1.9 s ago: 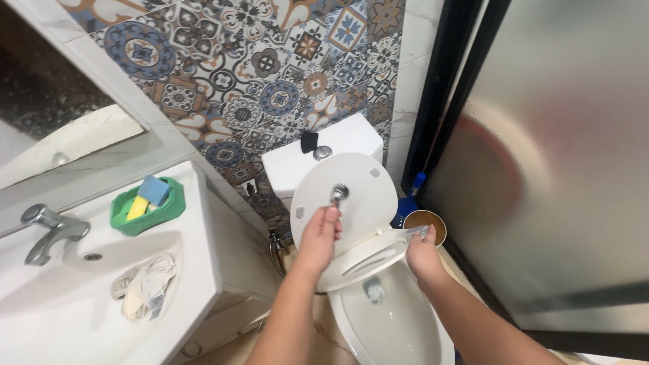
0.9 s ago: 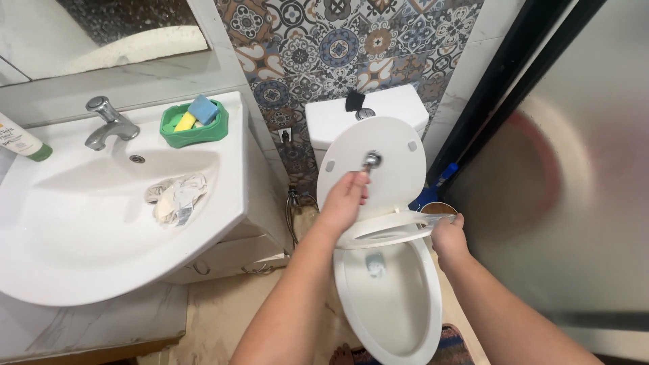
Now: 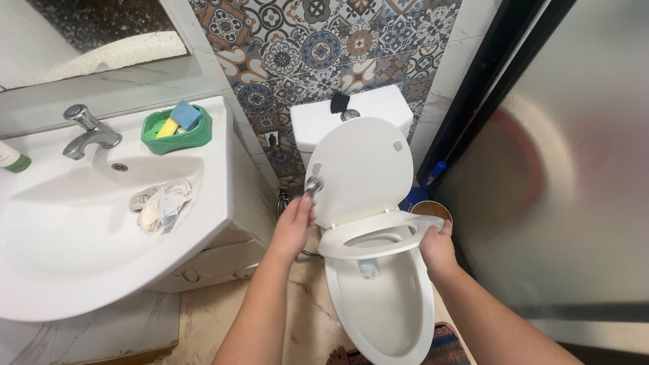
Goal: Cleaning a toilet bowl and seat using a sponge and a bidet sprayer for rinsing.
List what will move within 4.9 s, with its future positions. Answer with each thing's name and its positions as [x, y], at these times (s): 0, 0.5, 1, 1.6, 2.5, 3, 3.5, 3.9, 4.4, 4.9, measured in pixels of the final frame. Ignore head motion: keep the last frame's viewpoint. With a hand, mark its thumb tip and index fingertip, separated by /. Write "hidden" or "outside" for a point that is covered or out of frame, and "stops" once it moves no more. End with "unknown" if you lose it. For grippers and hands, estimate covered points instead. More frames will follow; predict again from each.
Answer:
chrome bidet sprayer: [311, 189] [308, 232] [328, 215] [306, 177] [347, 186] [342, 177] [332, 244] [335, 224] [408, 172] [409, 176]
white toilet seat: [377, 236] [377, 233] [379, 234] [363, 216] [360, 175] stops
left hand: [306, 199]/[317, 207] [303, 239]/[312, 249] [323, 220]/[331, 230] [300, 187]/[314, 196] [343, 199]/[347, 206] [342, 187]/[342, 185] [329, 249]/[329, 256] [336, 231]/[333, 234] [409, 180]/[398, 176] [407, 184]/[401, 180]
right hand: [435, 227]/[451, 223] [434, 220]/[449, 216] [432, 222]/[447, 218] [415, 173]/[432, 182] [406, 142]/[416, 152] [429, 190]/[417, 200] [427, 208]/[411, 217] [458, 209]/[439, 217] [508, 207]/[482, 215] [519, 211]/[494, 219]

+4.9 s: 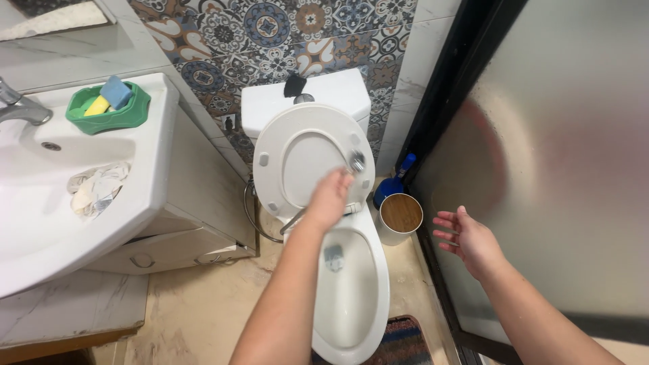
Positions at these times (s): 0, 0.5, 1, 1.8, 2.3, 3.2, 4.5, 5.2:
chrome bidet sprayer: [354, 165] [347, 244] [362, 254] [329, 271] [381, 287] [365, 258] [283, 182] [223, 144]
left hand: [349, 174]/[347, 170] [347, 251]/[342, 251] [362, 259]/[359, 258] [328, 276]/[324, 276] [377, 290]/[372, 284] [356, 271]/[364, 262] [290, 162]/[294, 164] [247, 154]/[243, 167]
right hand: [463, 208]/[440, 215] [464, 210]/[441, 219] [450, 221]/[429, 230] [447, 236]/[427, 244] [474, 247]/[450, 253] [375, 221]/[363, 216] [280, 189]/[279, 190] [240, 180]/[255, 148]

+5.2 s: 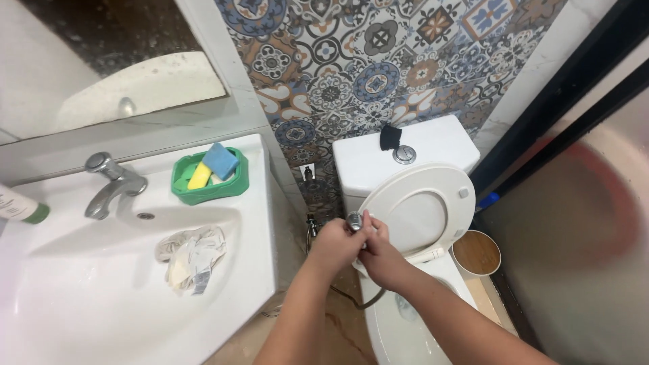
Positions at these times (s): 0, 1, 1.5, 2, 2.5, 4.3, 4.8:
chrome bidet sprayer: [355, 223] [310, 153] [320, 162] [331, 164] [331, 164] hidden hidden
left hand: [377, 231]/[360, 238] [305, 161]/[297, 151] [310, 172]/[307, 160] [496, 281]/[484, 291] outside outside outside
right hand: [358, 253]/[363, 212] [514, 326]/[504, 320] [491, 310]/[482, 304] [585, 340]/outside outside outside outside

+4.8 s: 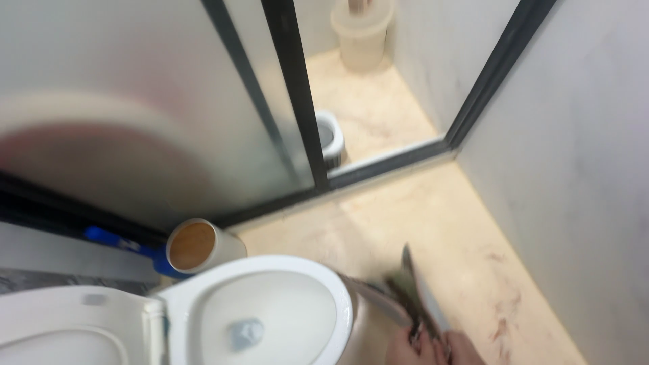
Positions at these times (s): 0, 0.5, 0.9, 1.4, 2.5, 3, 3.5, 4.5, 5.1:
striped bath mat: [401, 299] outside outside outside hidden hidden hidden hidden hidden
left hand: [425, 328]/[421, 327] outside outside outside unknown
right hand: [436, 337]/[443, 343] outside outside unknown

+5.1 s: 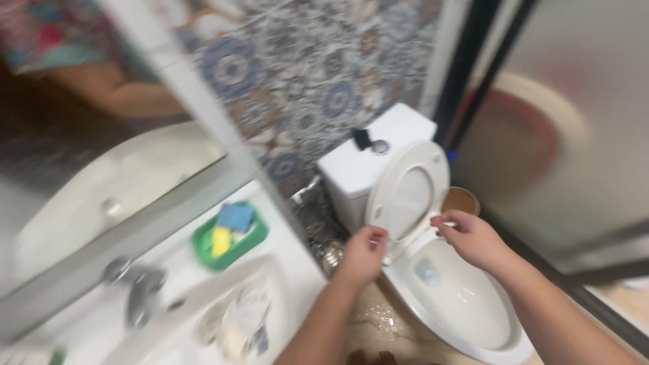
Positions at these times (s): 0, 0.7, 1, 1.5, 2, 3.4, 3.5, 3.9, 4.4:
chrome bidet sprayer: [302, 196] [302, 196] [302, 196] [302, 196] hidden [466, 350] [465, 348] [422, 310] [396, 270]
black scouring sponge: [361, 138] [361, 138] [355, 135] [407, 193] [407, 278] stops
left hand: [382, 235]/[383, 232] [349, 147]/[353, 148] [352, 149]/[356, 150] [386, 195]/[390, 195] [311, 189]/[296, 172] [477, 343]/[480, 346] [475, 343]/[470, 348] [433, 314]/[437, 326] [403, 266]/[412, 279]
right hand: [436, 224]/[431, 221] [514, 260]/[504, 260] [501, 277]/[493, 277] [410, 204]/[418, 202] [417, 219]/[419, 218] [471, 328]/[472, 345] [470, 318]/[469, 337] [503, 312]/[491, 316] [530, 348]/[527, 348]

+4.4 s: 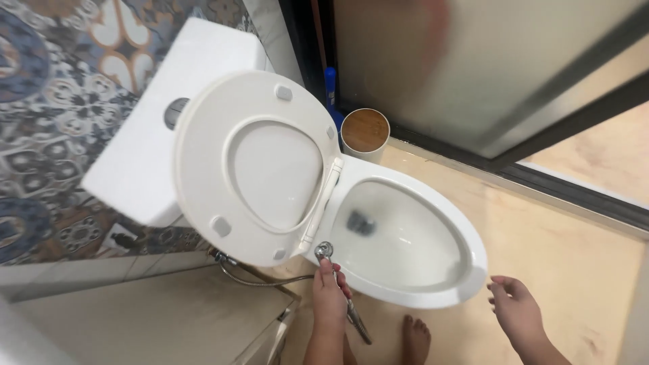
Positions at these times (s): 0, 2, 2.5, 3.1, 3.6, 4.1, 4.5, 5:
chrome bidet sprayer: [324, 254] [359, 277] [349, 284] [415, 290] [427, 325] [412, 342] [425, 351] [452, 364]
black scouring sponge: [359, 222] hidden hidden [412, 246] [403, 231] [397, 236] [401, 234] [417, 222]
left hand: [321, 261]/[340, 270] [356, 284]/[370, 291] [344, 296]/[359, 309] [411, 306]/[420, 326] [424, 341]/[442, 352] [411, 361]/outside outside outside
right hand: [494, 285]/[490, 282] [344, 298]/[350, 307] [347, 285]/[354, 260] [420, 250]/[412, 250] [407, 250]/[406, 250] [400, 262]/[393, 246] [414, 248]/[404, 247] [421, 232]/[426, 251]

